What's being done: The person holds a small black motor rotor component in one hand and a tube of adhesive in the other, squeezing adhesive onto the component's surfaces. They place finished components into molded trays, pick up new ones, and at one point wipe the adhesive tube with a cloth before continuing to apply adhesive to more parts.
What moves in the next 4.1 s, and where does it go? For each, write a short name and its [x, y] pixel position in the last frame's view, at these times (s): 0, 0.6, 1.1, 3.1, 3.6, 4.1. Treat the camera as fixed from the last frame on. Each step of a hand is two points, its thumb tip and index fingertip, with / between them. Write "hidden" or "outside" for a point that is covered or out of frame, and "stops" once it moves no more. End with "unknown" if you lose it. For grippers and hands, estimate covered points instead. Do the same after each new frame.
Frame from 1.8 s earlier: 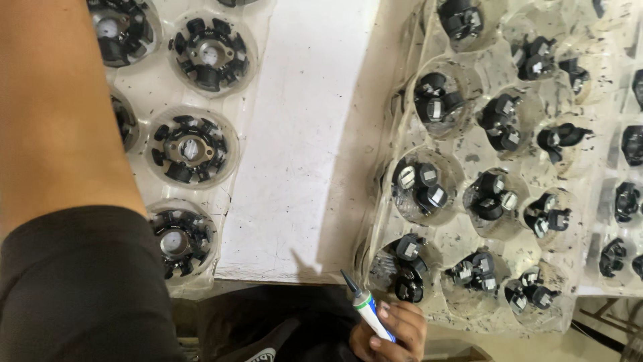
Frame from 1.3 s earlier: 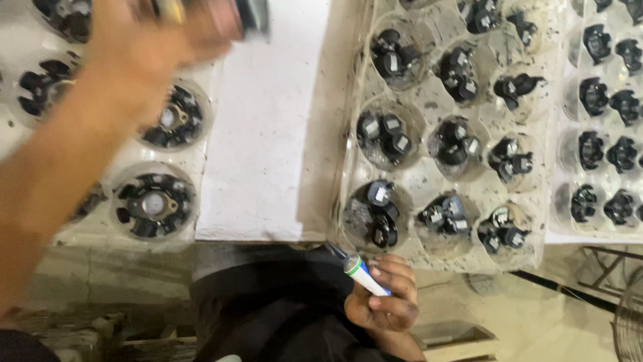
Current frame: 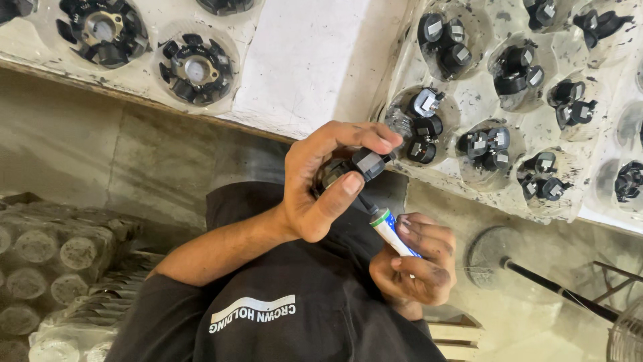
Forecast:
white and blue adhesive tube: [390, 231] [389, 228] [398, 229] [415, 243] [408, 205] [395, 203]
left hand: [356, 177]/[374, 149] [334, 150]/[358, 133] [308, 144]/[345, 132] unknown
right hand: [393, 224]/[405, 255] [392, 227]/[404, 252] [398, 225]/[414, 254] [415, 253]/[430, 246] [411, 199]/[413, 223] [392, 210]/[407, 227]

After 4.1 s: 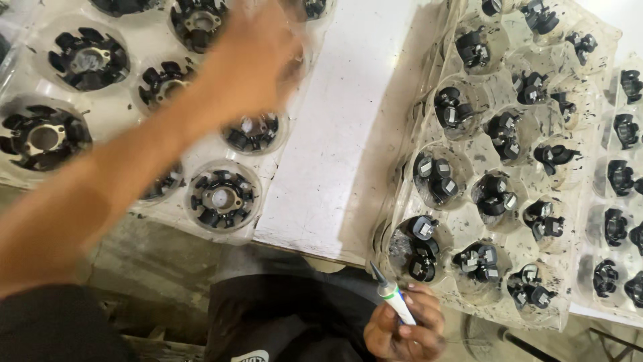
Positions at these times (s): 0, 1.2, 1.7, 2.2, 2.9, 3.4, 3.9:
white and blue adhesive tube: [396, 302] hidden outside outside outside hidden hidden
clear plastic tray of round stators: [181, 55] [181, 55] [181, 55] [200, 23] [187, 10] [223, 57] [562, 54]
right hand: [394, 308]/[409, 326] [428, 273]/[442, 291] [432, 52]/[437, 52] outside outside unknown

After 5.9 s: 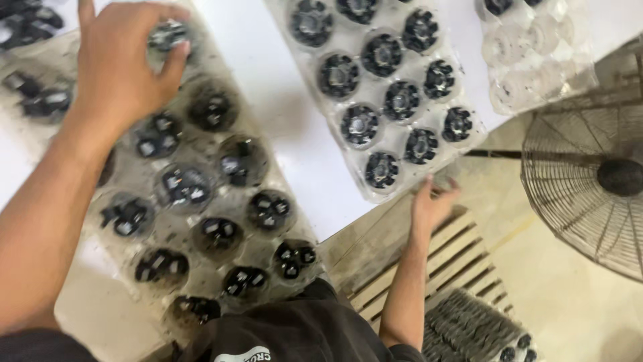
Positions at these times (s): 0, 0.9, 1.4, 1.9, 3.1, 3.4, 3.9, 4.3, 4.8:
white and blue adhesive tube: hidden hidden hidden hidden [130, 339] [113, 328] [134, 333] [139, 336] [144, 342]
left hand: [171, 52]/[170, 30] outside unknown
right hand: [430, 170]/[455, 169] [237, 351]/[245, 346] outside outside outside outside outside outside outside/[127, 357]

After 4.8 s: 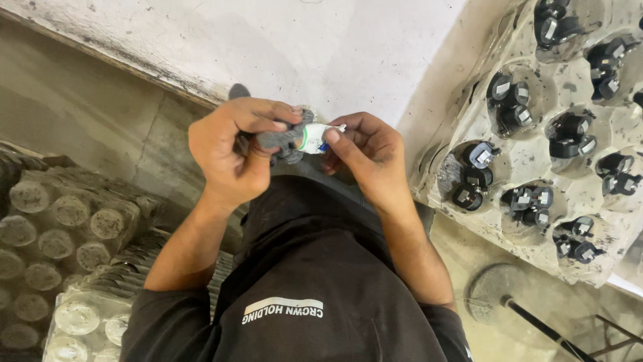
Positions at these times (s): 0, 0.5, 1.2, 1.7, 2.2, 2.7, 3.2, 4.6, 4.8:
white and blue adhesive tube: [315, 139] [317, 148] [324, 161] [337, 166] [347, 171] [345, 177] [344, 179] [361, 192] [365, 193]
gray cloth: [282, 138] [284, 138] [296, 153] [316, 152] [330, 156] [327, 154] [328, 155] [348, 160] [352, 164]
left hand: [275, 128]/[271, 125] [273, 118]/[273, 120] [277, 130]/[289, 138] [297, 132]/[308, 141] [312, 141]/[326, 143] [320, 139]/[324, 141] [325, 141]/[325, 141] [339, 141]/[345, 143] [343, 146]/[351, 149]
right hand: [334, 134]/[330, 128] [332, 158]/[331, 145] [332, 177]/[332, 169] [339, 182]/[352, 185] [343, 181]/[343, 185] [352, 183]/[351, 190] [345, 190]/[350, 196] [372, 219]/[355, 219] [371, 218]/[355, 218]

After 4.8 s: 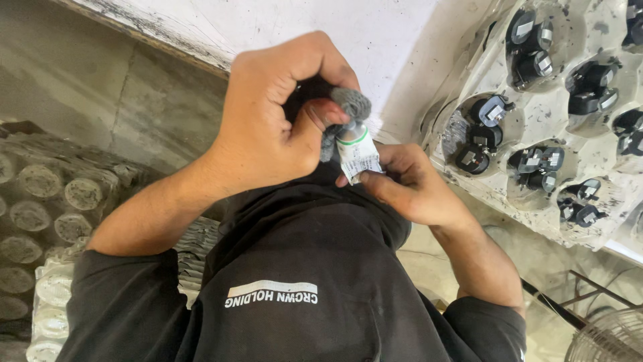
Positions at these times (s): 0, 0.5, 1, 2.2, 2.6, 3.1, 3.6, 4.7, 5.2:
white and blue adhesive tube: [358, 153] [361, 151] [360, 156] [359, 165] [360, 173] [370, 194] [396, 187] [337, 147] [331, 109]
gray cloth: [344, 112] [338, 96] [339, 110] [347, 129] [349, 148] [343, 145] [358, 173] [293, 152] hidden
left hand: [332, 94]/[342, 97] [336, 81]/[332, 84] [340, 95]/[330, 98] [353, 115]/[340, 113] [355, 134]/[342, 138] [353, 130]/[341, 129] [354, 148]/[356, 147] [267, 128]/[280, 135] unknown
right hand: [364, 182]/[347, 182] [365, 199]/[354, 181] [363, 189]/[357, 188] [356, 195]/[383, 178] [355, 195]/[385, 176] [366, 235]/[373, 220] [396, 211]/[406, 165] [344, 146]/[359, 124] [346, 111]/[332, 97]

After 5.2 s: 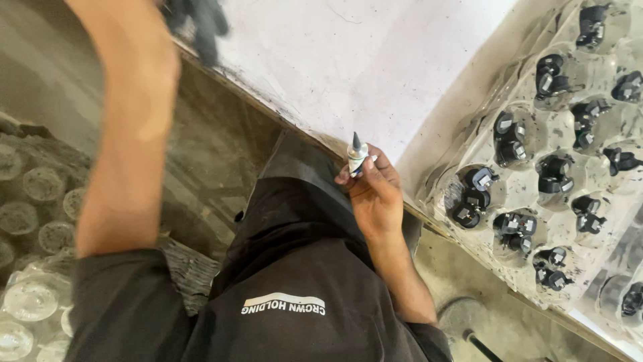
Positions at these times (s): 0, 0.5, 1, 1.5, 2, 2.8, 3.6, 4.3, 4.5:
white and blue adhesive tube: [358, 158] [406, 209] [524, 284] [511, 269] [495, 260] [485, 260] [480, 283] [466, 281] [465, 282]
small black coil component: [480, 179] [480, 179] [479, 189] [477, 201] [450, 220] [441, 223] [449, 219] [454, 226] [452, 225]
right hand: [370, 161]/[359, 149] [419, 221]/[410, 195] [530, 298]/[540, 287] [505, 280]/[528, 275] [489, 265]/[514, 268] [480, 260]/[498, 270] [477, 289]/[501, 299] [451, 287]/[481, 299] [452, 282]/[481, 301]

